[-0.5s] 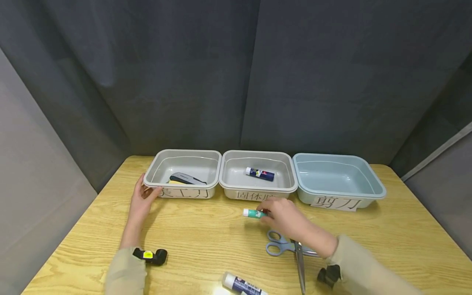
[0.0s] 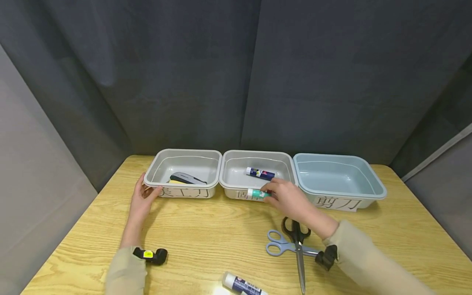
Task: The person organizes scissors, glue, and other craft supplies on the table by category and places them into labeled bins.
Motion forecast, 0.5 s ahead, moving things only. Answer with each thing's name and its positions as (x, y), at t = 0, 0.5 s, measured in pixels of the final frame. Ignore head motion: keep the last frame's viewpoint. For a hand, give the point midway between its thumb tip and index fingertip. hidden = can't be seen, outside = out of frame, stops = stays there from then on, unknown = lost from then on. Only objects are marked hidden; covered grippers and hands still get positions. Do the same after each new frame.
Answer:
green and white glue stick: (260, 193) (261, 182)
right hand: (268, 195) (269, 183)

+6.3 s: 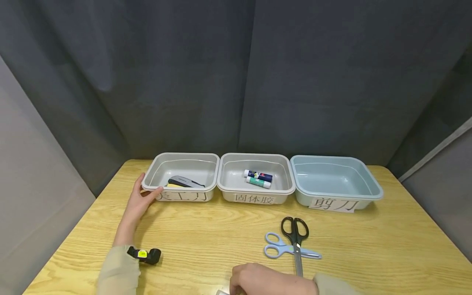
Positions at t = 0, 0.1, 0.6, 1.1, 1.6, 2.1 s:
large navy and white glue stick: (236, 293) (236, 293) (246, 282) (251, 245) (254, 221) (255, 200)
right hand: outside outside (249, 279) (254, 245) (257, 220) (259, 200)

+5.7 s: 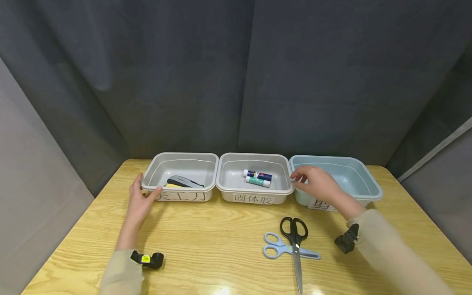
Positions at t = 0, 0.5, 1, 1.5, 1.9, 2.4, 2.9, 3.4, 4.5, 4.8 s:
black-handled scissors: (296, 249) (296, 249) (296, 249) (296, 249) (296, 249) (296, 249) (296, 249) (297, 249) (305, 231) (303, 219)
left hand: (160, 180) (167, 178) (202, 181) (236, 199) (263, 213) (291, 228) (301, 244) (301, 249) (308, 229) (307, 218)
right hand: (297, 181) (322, 181) (342, 180) (358, 179) (366, 181) (364, 183) (366, 185) stops

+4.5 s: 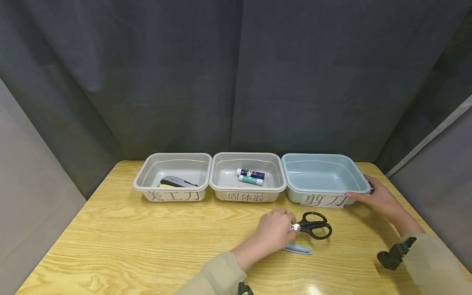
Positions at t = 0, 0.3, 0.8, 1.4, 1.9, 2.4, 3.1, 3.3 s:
black-handled scissors: (297, 227) (294, 215) (294, 195) (294, 180) (298, 176) (304, 174) (305, 180) (304, 180)
left hand: (300, 225) (299, 214) (300, 194) (297, 181) (300, 178) stops

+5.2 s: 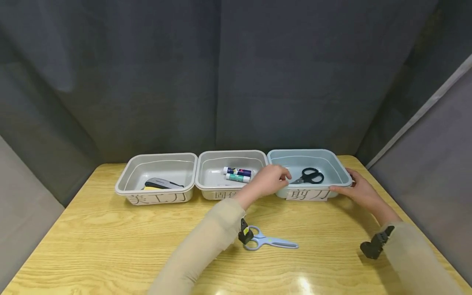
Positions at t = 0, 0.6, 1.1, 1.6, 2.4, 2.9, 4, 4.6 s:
light blue scissors: (269, 241) (269, 241) (269, 241) (270, 242) (271, 238) (278, 224) (294, 186) (300, 171)
left hand: (295, 180) (286, 197) (276, 227) (270, 243) (270, 241) (279, 228) (294, 192) (301, 177)

